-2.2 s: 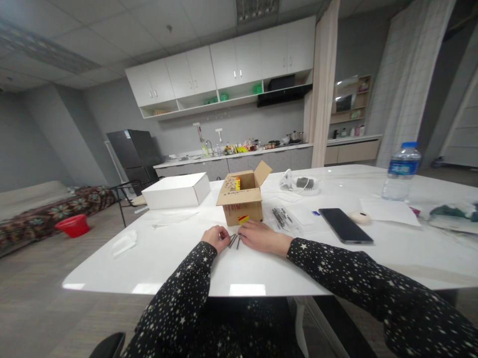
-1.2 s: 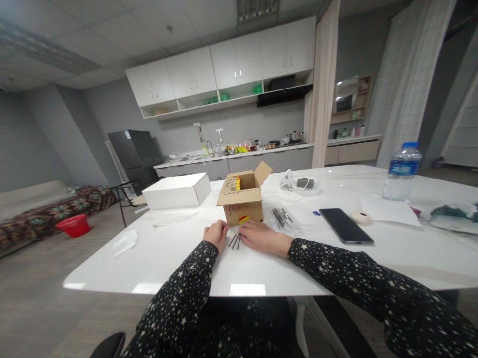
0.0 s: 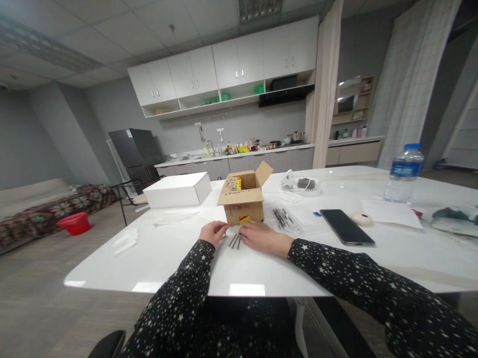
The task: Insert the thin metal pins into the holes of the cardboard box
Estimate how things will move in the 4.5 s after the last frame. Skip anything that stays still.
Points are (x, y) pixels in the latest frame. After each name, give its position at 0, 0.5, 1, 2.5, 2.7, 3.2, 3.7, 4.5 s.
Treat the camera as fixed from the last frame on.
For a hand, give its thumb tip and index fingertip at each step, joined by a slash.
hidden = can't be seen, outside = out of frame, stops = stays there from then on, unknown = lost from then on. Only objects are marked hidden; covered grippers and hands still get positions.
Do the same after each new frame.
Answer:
thin metal pin: (226, 226) (217, 220) (196, 197) (243, 189) (243, 188) (240, 187) (238, 186) hidden
left hand: (228, 227)/(227, 228) (222, 222)/(221, 221) (203, 199)/(198, 196) (245, 192)/(246, 192) (244, 192)/(245, 192) (242, 192)/(243, 191) (239, 192)/(241, 192) (239, 194)/(242, 182)

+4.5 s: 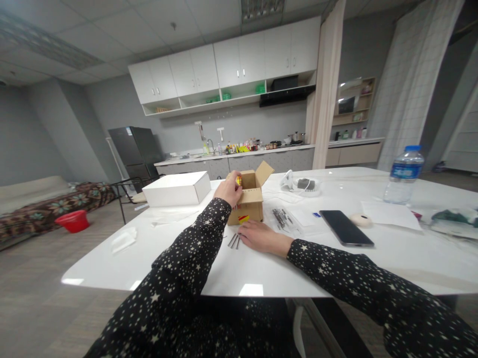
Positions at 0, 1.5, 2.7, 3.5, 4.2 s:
left hand: (240, 189)/(242, 177) (241, 188)/(241, 191) (212, 205)/(215, 204) (226, 229)/(228, 230) (220, 234)/(221, 233)

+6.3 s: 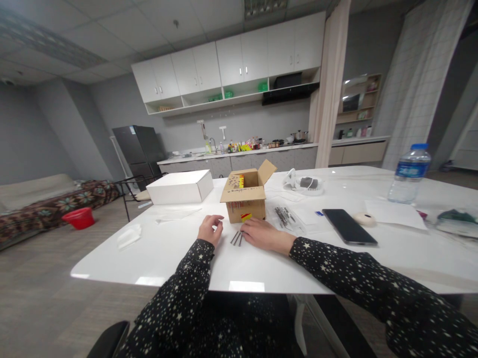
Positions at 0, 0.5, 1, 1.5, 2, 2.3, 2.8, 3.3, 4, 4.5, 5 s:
thin metal pin: hidden (218, 226) (218, 227) (213, 220) (196, 199) (212, 183) (243, 182) (247, 181) (244, 182) hidden hidden
left hand: (220, 224)/(224, 220) (222, 225)/(223, 223) (222, 227)/(222, 227) (218, 220)/(218, 220) (202, 197)/(199, 198) (220, 185)/(214, 184) (244, 188)/(245, 185) (247, 188)/(249, 184) (244, 189)/(246, 184) stops

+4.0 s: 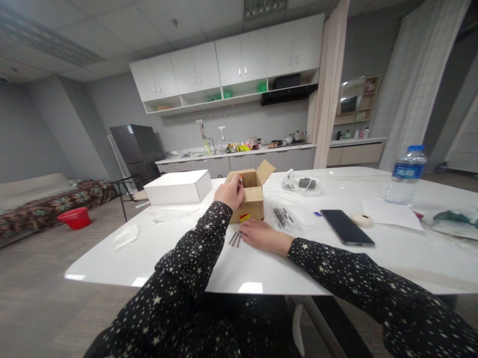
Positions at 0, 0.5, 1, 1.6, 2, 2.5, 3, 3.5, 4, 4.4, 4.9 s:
left hand: (241, 188)/(243, 183) (238, 189)/(240, 185) (238, 189)/(240, 185) (236, 190)/(238, 185) (242, 188)/(245, 184) (245, 187)/(248, 184) (245, 187)/(248, 185) (245, 187)/(249, 178) (246, 189)/(248, 188) (250, 191)/(249, 194) (254, 194)/(253, 193)

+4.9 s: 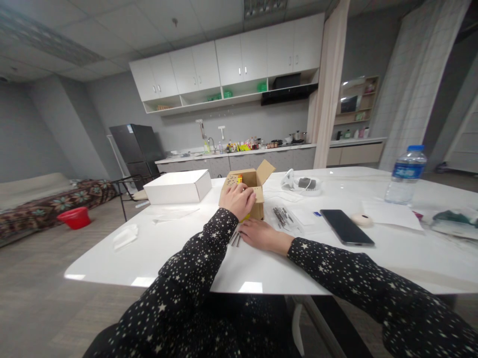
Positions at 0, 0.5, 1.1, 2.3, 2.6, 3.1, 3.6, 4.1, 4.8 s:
left hand: (255, 195)/(254, 193) (253, 197)/(253, 193) (238, 206)/(241, 199) (224, 220)/(224, 221) (230, 223)/(228, 229) (232, 219)/(244, 225) (226, 218)/(239, 223) (223, 219)/(222, 219) (222, 230)/(225, 232)
right hand: (241, 234)/(239, 233) (241, 234)/(241, 233) (242, 233)/(244, 234) (239, 236)/(240, 236) (240, 236)/(238, 235) (239, 237)/(239, 239) (242, 236)/(239, 236) (242, 235)/(240, 236) (249, 209)/(241, 223)

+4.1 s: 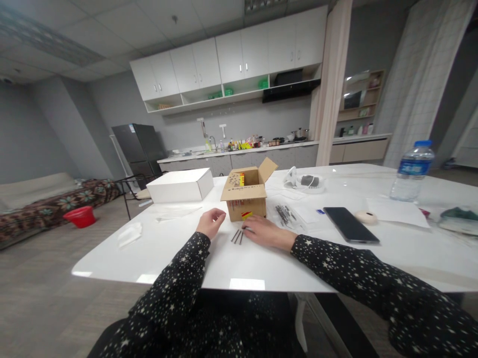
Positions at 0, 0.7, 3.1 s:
white paper sheet: (397, 213) (397, 213) (411, 187)
left hand: (226, 216)/(225, 217) (225, 228)/(228, 229) (236, 223)/(236, 227)
right hand: (245, 232)/(244, 233) (252, 206)/(244, 221) (413, 181)/(412, 184)

